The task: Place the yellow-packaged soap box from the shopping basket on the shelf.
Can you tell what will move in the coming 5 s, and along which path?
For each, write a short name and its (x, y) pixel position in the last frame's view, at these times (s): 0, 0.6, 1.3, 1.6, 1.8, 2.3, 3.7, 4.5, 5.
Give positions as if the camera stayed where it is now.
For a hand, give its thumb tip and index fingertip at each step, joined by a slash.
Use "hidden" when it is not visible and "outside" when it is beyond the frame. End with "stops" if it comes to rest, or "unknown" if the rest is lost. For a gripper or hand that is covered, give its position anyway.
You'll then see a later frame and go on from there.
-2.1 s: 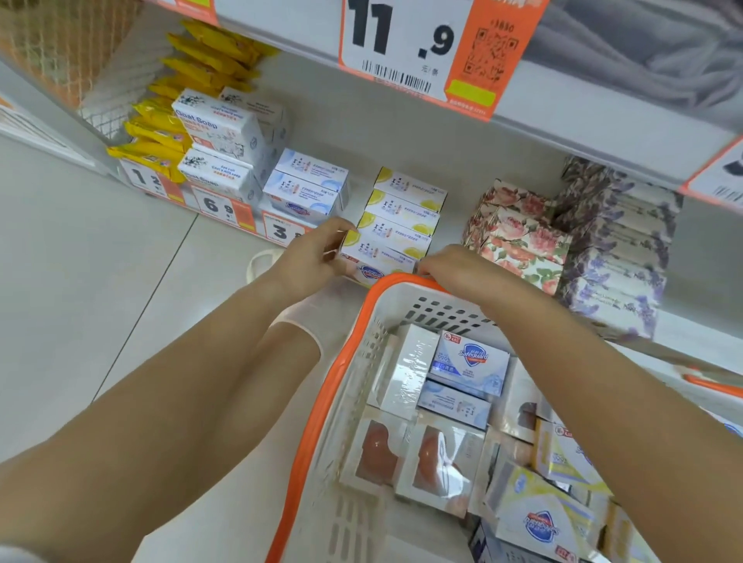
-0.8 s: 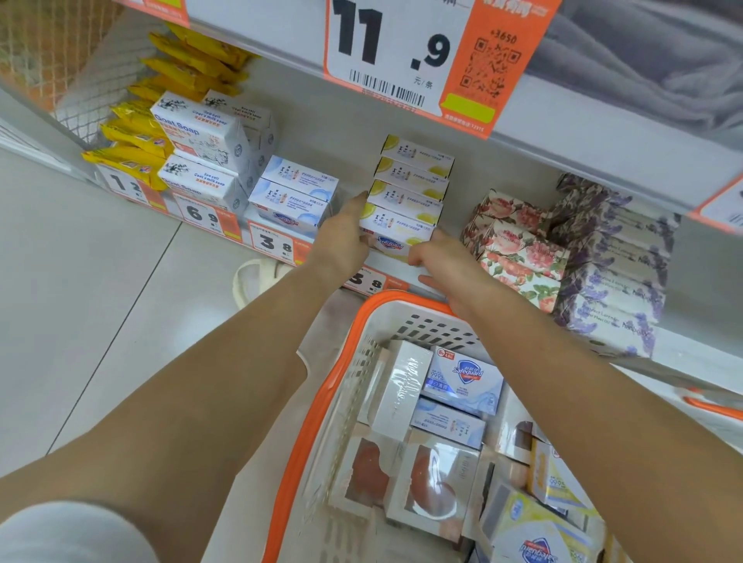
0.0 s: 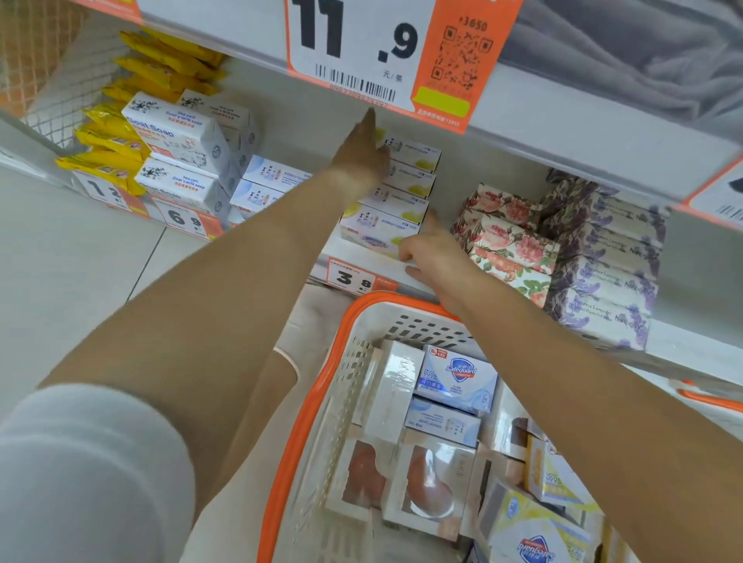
yellow Safeguard soap box: hidden hidden (718, 460) (718, 460) (718, 460) (674, 459) (582, 500) (395, 248) (367, 241)
yellow Safeguard soap box: (533, 537) (533, 537) (533, 537) (538, 535) (541, 548) (547, 500) (429, 458) (261, 275) (285, 266)
left hand: (379, 146)/(372, 114) (392, 165)/(394, 133) (502, 511)/(503, 465) (559, 551)/(500, 453) (543, 549)/(526, 536) (560, 549)/(533, 492) (469, 523)/(442, 435) (241, 269)/(237, 264) (265, 262)/(262, 269)
right hand: (403, 254)/(402, 215) (402, 244)/(404, 227) (582, 525)/(565, 497) (611, 540)/(619, 499) (676, 512)/(703, 481) (661, 496)/(706, 447) (632, 502)/(600, 491) (408, 258)/(414, 218) (376, 262)/(383, 219)

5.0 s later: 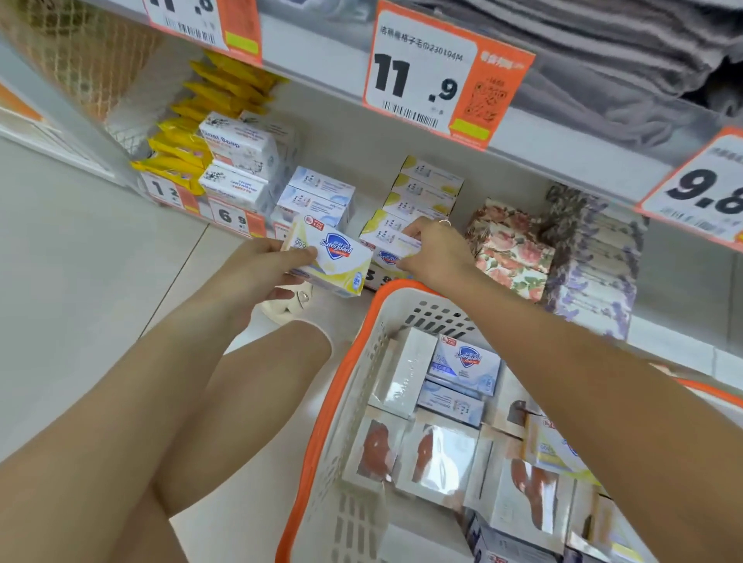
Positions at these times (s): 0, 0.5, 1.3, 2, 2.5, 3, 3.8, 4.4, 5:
yellow Safeguard soap box: (402, 223) (407, 208) (422, 201) stops
yellow Safeguard soap box: (391, 241) (398, 234) (415, 220) stops
yellow Safeguard soap box: (329, 254) (327, 268) (403, 247) stops
yellow Safeguard soap box: (560, 455) (560, 455) (560, 455) (560, 455) (560, 455) (560, 455) (558, 462) (540, 474) (617, 455)
yellow Safeguard soap box: (570, 399) (570, 399) (570, 399) (570, 399) (570, 399) (570, 399) (552, 412) (524, 424) (483, 381)
yellow Safeguard soap box: (414, 210) (426, 192) (431, 183) stops
yellow Safeguard soap box: (423, 195) (434, 176) (438, 165) stops
yellow Safeguard soap box: (433, 175) (440, 158) (444, 151) stops
left hand: (315, 249)/(311, 254) (317, 276)/(304, 266) (382, 249)/(381, 228) (384, 240)/(398, 233) (394, 226)/(396, 200) (461, 415)/(462, 388) (553, 441)/(524, 383) (529, 450)/(490, 400) (526, 418)/(509, 387)
right hand: (399, 258)/(406, 224) (419, 244)/(419, 215) (441, 250)/(435, 250) (435, 258)/(448, 257) (446, 265)/(436, 243) (600, 442)/(585, 427) (561, 509)/(581, 456) (549, 529)/(571, 445) (592, 492)/(635, 435)

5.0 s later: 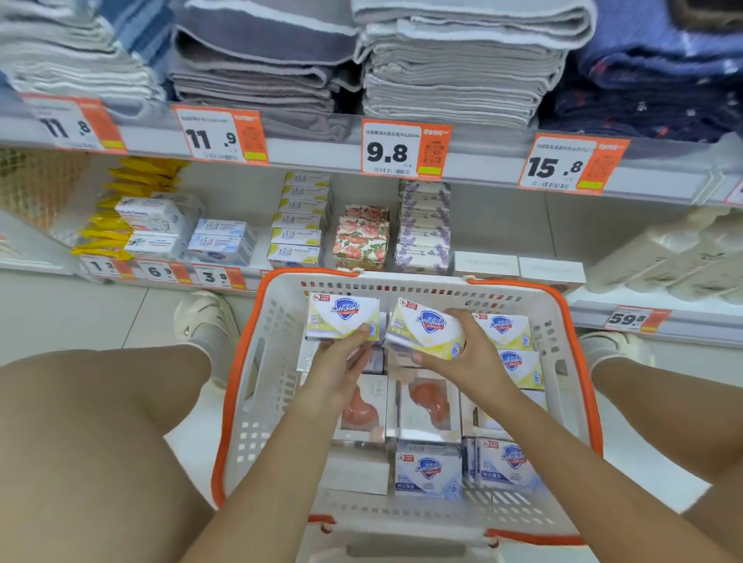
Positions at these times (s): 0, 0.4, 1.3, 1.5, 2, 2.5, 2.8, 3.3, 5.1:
yellow Safeguard soap box: (298, 221) (298, 221) (298, 221) (298, 221) (298, 221) (298, 221) (298, 221) (299, 198) (306, 189)
yellow Safeguard soap box: (296, 236) (296, 236) (296, 236) (296, 236) (296, 236) (296, 236) (296, 236) (297, 212) (304, 203)
yellow Safeguard soap box: (294, 255) (294, 255) (294, 255) (294, 255) (294, 255) (294, 255) (294, 255) (293, 226) (302, 216)
yellow Safeguard soap box: (426, 330) (413, 311) (348, 288) (332, 267) (279, 253) (290, 261) (289, 261) (293, 241) (298, 232)
yellow Safeguard soap box: (342, 317) (332, 300) (209, 263) (178, 250) (142, 218) (175, 222) (190, 231) (212, 245) (286, 242)
yellow Safeguard soap box: (302, 205) (302, 205) (302, 205) (302, 205) (302, 205) (302, 205) (302, 205) (300, 184) hidden
left hand: (369, 328)/(364, 316) (363, 314)/(360, 294) (218, 240)/(207, 239) (188, 230)/(169, 240) (150, 213)/(137, 228) (180, 227)/(166, 231) (191, 235)/(190, 240) (213, 249)/(210, 249) (282, 256)/(279, 242)
right hand: (410, 355)/(436, 314) (416, 330)/(420, 296) (350, 281)/(348, 289) (331, 261)/(334, 262) (269, 249)/(283, 232) (288, 265)/(293, 245) (285, 262)/(294, 241) (298, 248)/(304, 228) (299, 254)/(298, 251)

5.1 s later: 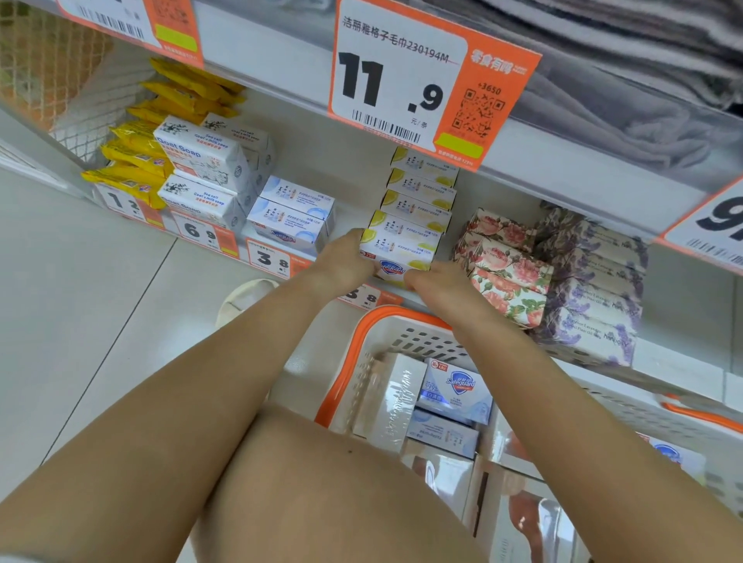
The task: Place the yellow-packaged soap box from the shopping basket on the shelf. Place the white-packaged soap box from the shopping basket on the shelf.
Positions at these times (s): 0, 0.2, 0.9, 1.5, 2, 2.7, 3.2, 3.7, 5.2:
white window box with pink soap: outside outside outside outside outside (434, 518) (435, 510) (461, 435) (739, 341)
white window box with pink soap: (522, 519) (522, 519) (522, 519) (522, 519) (522, 519) (548, 518) (548, 520) outside outside
right hand: (411, 281)/(420, 284) (404, 290)/(415, 298) (594, 428)/(569, 420) outside outside/(509, 532) (525, 536)/(485, 495) (529, 539)/(487, 498) outside/(664, 557) outside

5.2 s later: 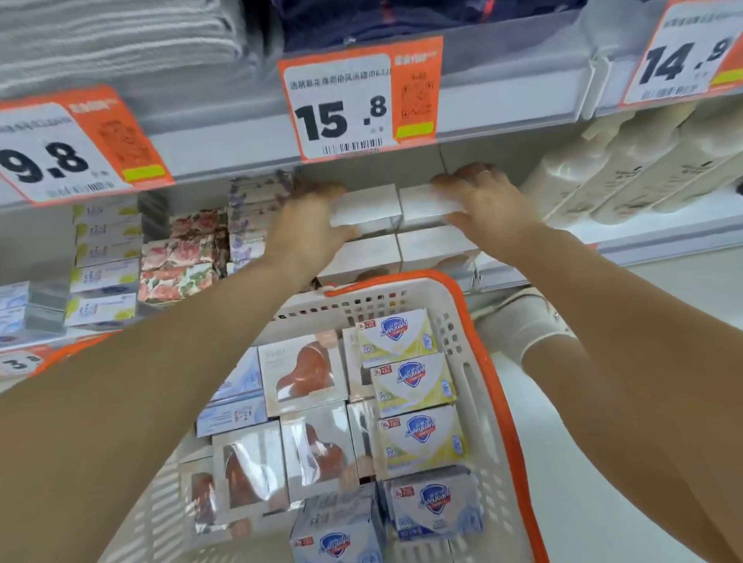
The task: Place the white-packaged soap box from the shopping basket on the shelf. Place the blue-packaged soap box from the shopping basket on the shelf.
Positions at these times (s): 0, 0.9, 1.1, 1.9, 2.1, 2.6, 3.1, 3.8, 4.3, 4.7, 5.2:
white window box with pink soap: (365, 209) (363, 225) (361, 225) (350, 228) stops
white window box with pink soap: (430, 203) (422, 220) (422, 216) (431, 214) stops
blue Safeguard soap box: (433, 503) (433, 503) (433, 503) (433, 503) (402, 504) (403, 490) (364, 494) (354, 440) (207, 426) (37, 394) outside
blue Safeguard soap box: (337, 534) (337, 534) (337, 534) (345, 538) (347, 537) (285, 467) (190, 468) (157, 466) outside outside outside
left hand: (365, 218)/(346, 182) (348, 233)/(345, 211) (344, 227)/(342, 205) outside/(335, 501) (344, 551)/(332, 496) (282, 474)/(291, 464) (124, 533)/(229, 420) (132, 463)/(170, 427) outside outside outside
right hand: (446, 211)/(434, 174) (433, 224)/(422, 194) (433, 224)/(432, 190) (421, 541)/(392, 505) (432, 527)/(377, 500) (384, 517)/(392, 426) (360, 500)/(353, 470) (326, 438)/(320, 402) (152, 446)/(183, 401) (23, 416)/(29, 401) outside

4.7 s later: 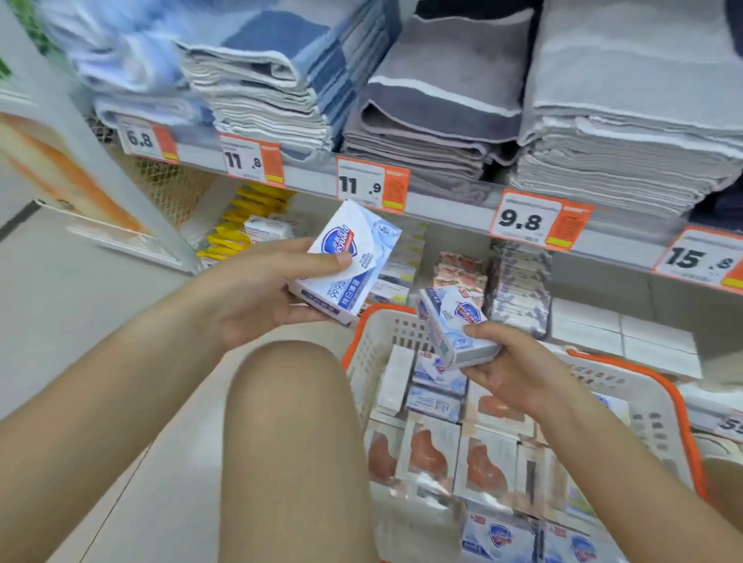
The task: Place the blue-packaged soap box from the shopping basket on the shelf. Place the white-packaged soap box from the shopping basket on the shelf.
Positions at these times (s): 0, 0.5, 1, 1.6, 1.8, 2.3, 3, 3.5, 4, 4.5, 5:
blue Safeguard soap box: (457, 326) (381, 257) (335, 230) (325, 246) stops
blue Safeguard soap box: (346, 260) (288, 266) (271, 288) (276, 278) (304, 264) (348, 225) (328, 233) stops
left hand: (350, 265)/(363, 259) (293, 266)/(294, 259) (271, 289)/(271, 280) (279, 286)/(275, 268) (302, 270)/(291, 246) (325, 274)/(318, 251) (327, 277)/(320, 253) unknown
right hand: (461, 334)/(458, 328) (386, 256)/(388, 258) (340, 234)/(343, 221) (311, 232)/(323, 218) (308, 280)/(305, 264) (347, 229)/(355, 219) (323, 243)/(348, 223) (460, 353)/(450, 345) (490, 436)/(493, 409) (526, 417)/(525, 418) (495, 381)/(497, 384)

